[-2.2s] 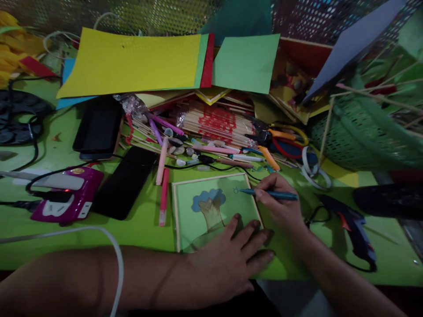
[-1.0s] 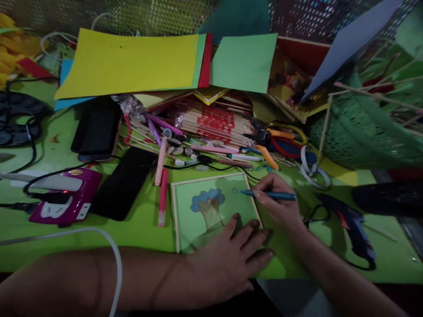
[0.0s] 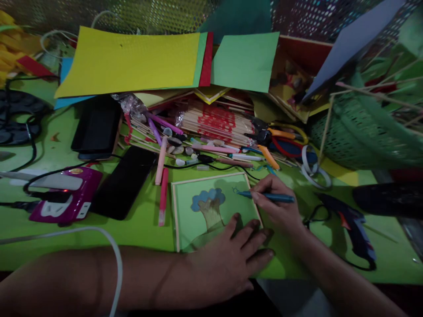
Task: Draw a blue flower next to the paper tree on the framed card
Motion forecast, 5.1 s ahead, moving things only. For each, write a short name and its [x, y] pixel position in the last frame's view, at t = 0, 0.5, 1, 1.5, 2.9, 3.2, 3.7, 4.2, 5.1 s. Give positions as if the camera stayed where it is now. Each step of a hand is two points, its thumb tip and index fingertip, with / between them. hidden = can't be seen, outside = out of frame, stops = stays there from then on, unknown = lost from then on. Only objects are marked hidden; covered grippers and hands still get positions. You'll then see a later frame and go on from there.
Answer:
right hand: [252, 192]/[258, 195] [252, 192]/[258, 196] [252, 192]/[257, 194] [249, 192]/[255, 195] [249, 191]/[255, 193] [250, 190]/[257, 193] [258, 186]/[264, 190] [253, 189]/[260, 192] [251, 191]/[255, 189]

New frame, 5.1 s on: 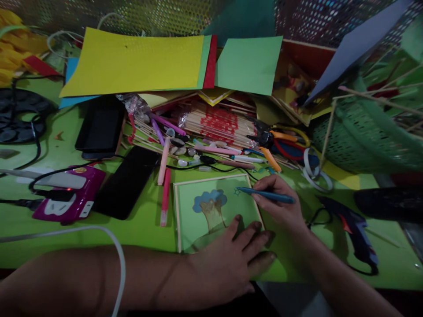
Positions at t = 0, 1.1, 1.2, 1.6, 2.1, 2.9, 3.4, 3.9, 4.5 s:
right hand: [253, 193]/[257, 191] [250, 194]/[254, 192] [250, 194]/[253, 192] [251, 192]/[254, 191] [254, 192]/[258, 191] [255, 193]/[260, 192] [257, 193]/[262, 192] [258, 197]/[264, 197] [257, 197]/[262, 198]

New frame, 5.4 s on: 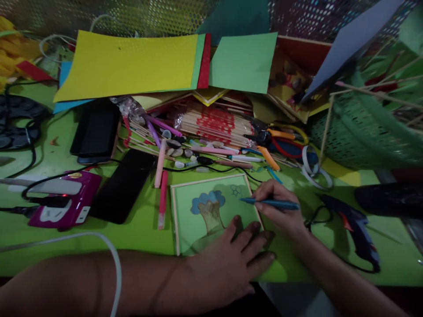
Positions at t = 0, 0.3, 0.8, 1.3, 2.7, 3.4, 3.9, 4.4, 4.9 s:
blue marker pen: [270, 203] [267, 201] [268, 203] [265, 203] [259, 200] [262, 197] [263, 196] [268, 195] [265, 195]
right hand: [256, 202]/[260, 202] [254, 200]/[258, 200] [254, 202]/[258, 202] [250, 203]/[255, 203] [246, 199]/[248, 197] [248, 195]/[252, 195] [249, 195]/[253, 194] [254, 193]/[259, 191] [251, 192]/[256, 192]

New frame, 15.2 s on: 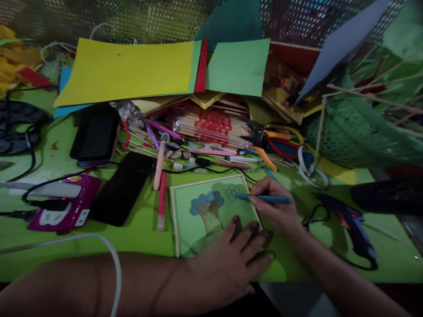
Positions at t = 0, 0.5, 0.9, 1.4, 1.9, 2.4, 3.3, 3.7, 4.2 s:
blue marker pen: [263, 198] [262, 199] [264, 198] [280, 186] [286, 191] [279, 196] [267, 202] stops
left hand: [256, 284]/[272, 252] [256, 285]/[272, 252] [257, 285]/[273, 253] [259, 288]/[272, 251] [227, 194]/[221, 188] [194, 176]/[191, 176] [198, 180]/[191, 179] [195, 179]/[191, 181] [194, 179]/[190, 181]
right hand: [249, 196]/[255, 196] [248, 196]/[253, 198] [251, 194]/[256, 195] [267, 185]/[270, 180] [278, 187]/[273, 182] [266, 194]/[268, 192] [254, 199]/[261, 200] stops

